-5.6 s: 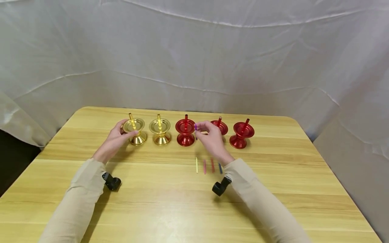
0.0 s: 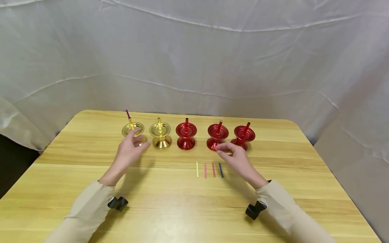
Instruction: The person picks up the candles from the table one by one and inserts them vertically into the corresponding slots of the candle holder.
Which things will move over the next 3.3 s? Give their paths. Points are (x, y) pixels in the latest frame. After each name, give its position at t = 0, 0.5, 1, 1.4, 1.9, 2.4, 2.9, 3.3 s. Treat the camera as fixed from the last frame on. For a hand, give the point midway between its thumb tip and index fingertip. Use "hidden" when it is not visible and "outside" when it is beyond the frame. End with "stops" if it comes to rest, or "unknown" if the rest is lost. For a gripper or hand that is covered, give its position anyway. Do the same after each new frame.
blue candle: (221, 170) (221, 170) (221, 170) (221, 170) (221, 166) (221, 166) (218, 160) (211, 154)
left hand: (146, 135) (153, 133) (160, 129) stops
right hand: (218, 150) (223, 162) (223, 167) (222, 167) (220, 168) (221, 166) (218, 157) (210, 150)

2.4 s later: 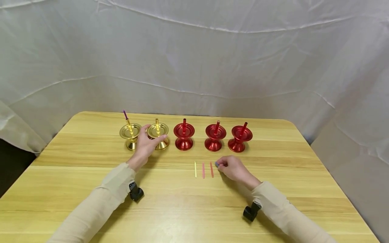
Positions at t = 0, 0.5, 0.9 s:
blue candle: (219, 166) (216, 160) (209, 154)
right hand: (219, 166) (216, 157) (208, 151)

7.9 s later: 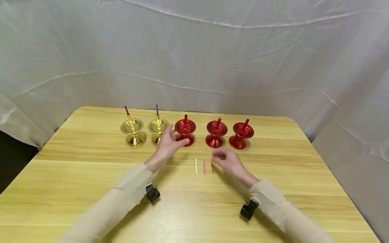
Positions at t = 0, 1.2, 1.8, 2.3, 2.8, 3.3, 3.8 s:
red candle: (213, 166) (212, 166) (212, 162) (211, 158) (205, 145) (198, 124) (191, 110)
right hand: (214, 156) (212, 165) (212, 162) (209, 154) (205, 141) (198, 120) (191, 106)

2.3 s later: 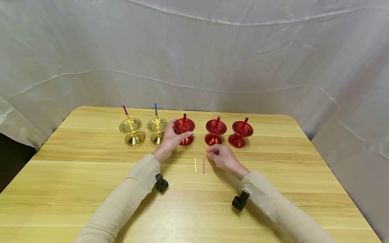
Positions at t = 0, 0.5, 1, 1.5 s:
red candle: (210, 157) (204, 144) (197, 123) (190, 110)
right hand: (209, 153) (204, 140) (197, 119) (190, 105)

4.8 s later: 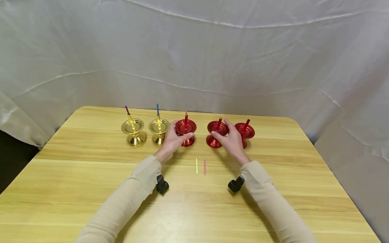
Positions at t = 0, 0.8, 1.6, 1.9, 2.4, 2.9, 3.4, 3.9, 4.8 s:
yellow candle: (196, 165) (196, 165) (196, 165) (196, 165) (196, 165) (196, 165) (196, 165) (196, 162) (208, 120)
left hand: (186, 127) (187, 127) (187, 129) (186, 138) (196, 161) (198, 166) (197, 166) (199, 161) (210, 119)

